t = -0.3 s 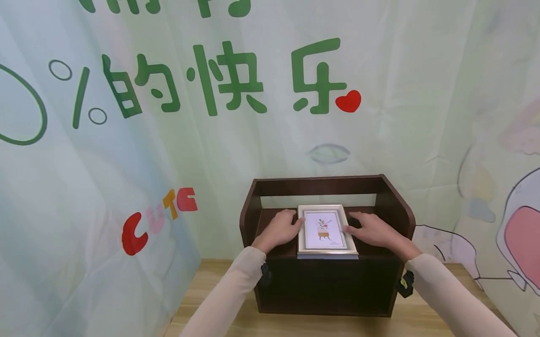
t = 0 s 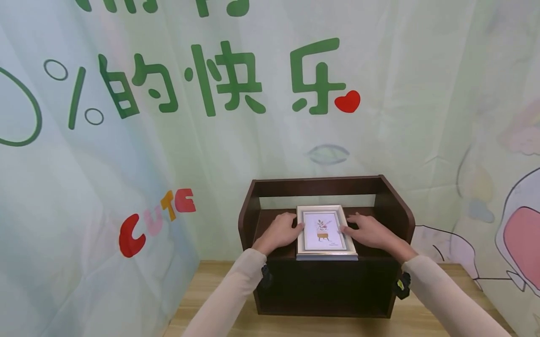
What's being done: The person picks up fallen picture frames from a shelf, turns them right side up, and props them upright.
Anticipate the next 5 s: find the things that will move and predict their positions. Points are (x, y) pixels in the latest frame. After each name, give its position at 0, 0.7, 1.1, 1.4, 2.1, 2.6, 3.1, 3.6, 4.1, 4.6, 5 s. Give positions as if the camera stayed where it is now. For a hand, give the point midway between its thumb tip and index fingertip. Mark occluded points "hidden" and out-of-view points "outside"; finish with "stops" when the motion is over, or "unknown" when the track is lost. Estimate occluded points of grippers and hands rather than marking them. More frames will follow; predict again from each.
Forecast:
silver picture frame with plant print: (324, 231) (325, 227) (324, 219) (324, 214) (323, 206) (323, 208) (322, 208) (321, 208) (318, 211) stops
left hand: (291, 223) (291, 212) (290, 204) (288, 200) (287, 195) (286, 198) (285, 197) (287, 191) (292, 188) (297, 187) (296, 188)
right hand: (331, 223) (332, 219) (335, 207) (336, 203) (337, 200) (338, 202) (336, 205) (330, 215) (317, 223) (312, 226) (312, 226)

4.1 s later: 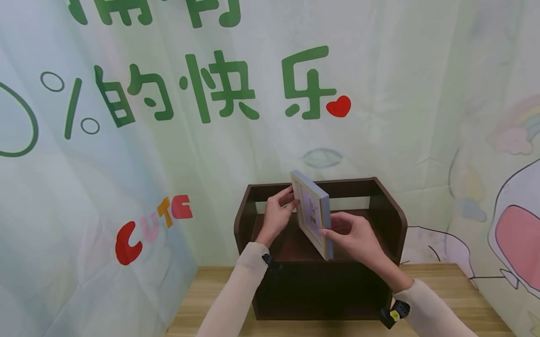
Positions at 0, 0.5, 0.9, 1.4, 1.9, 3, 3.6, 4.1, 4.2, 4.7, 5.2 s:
silver picture frame with plant print: (312, 213) (313, 215) (312, 216) (312, 216) (312, 215) (323, 216) (335, 218) stops
left hand: (287, 192) (292, 191) (291, 192) (296, 190) (307, 200) (325, 196) (347, 198) (348, 198) (348, 198) (321, 184) (311, 190)
right hand: (311, 226) (307, 229) (306, 229) (305, 229) (310, 222) (319, 221) (337, 226) stops

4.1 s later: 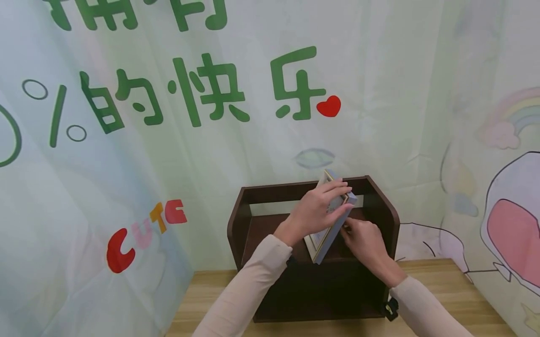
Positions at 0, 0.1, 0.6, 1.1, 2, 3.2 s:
silver picture frame with plant print: (328, 218) (328, 218) (327, 217) (327, 217) (325, 216) (311, 216)
left hand: (340, 198) (340, 198) (313, 185) (303, 191) (299, 198) (276, 213)
right hand: (330, 227) (330, 227) (334, 225) (331, 226) (323, 229) (327, 212)

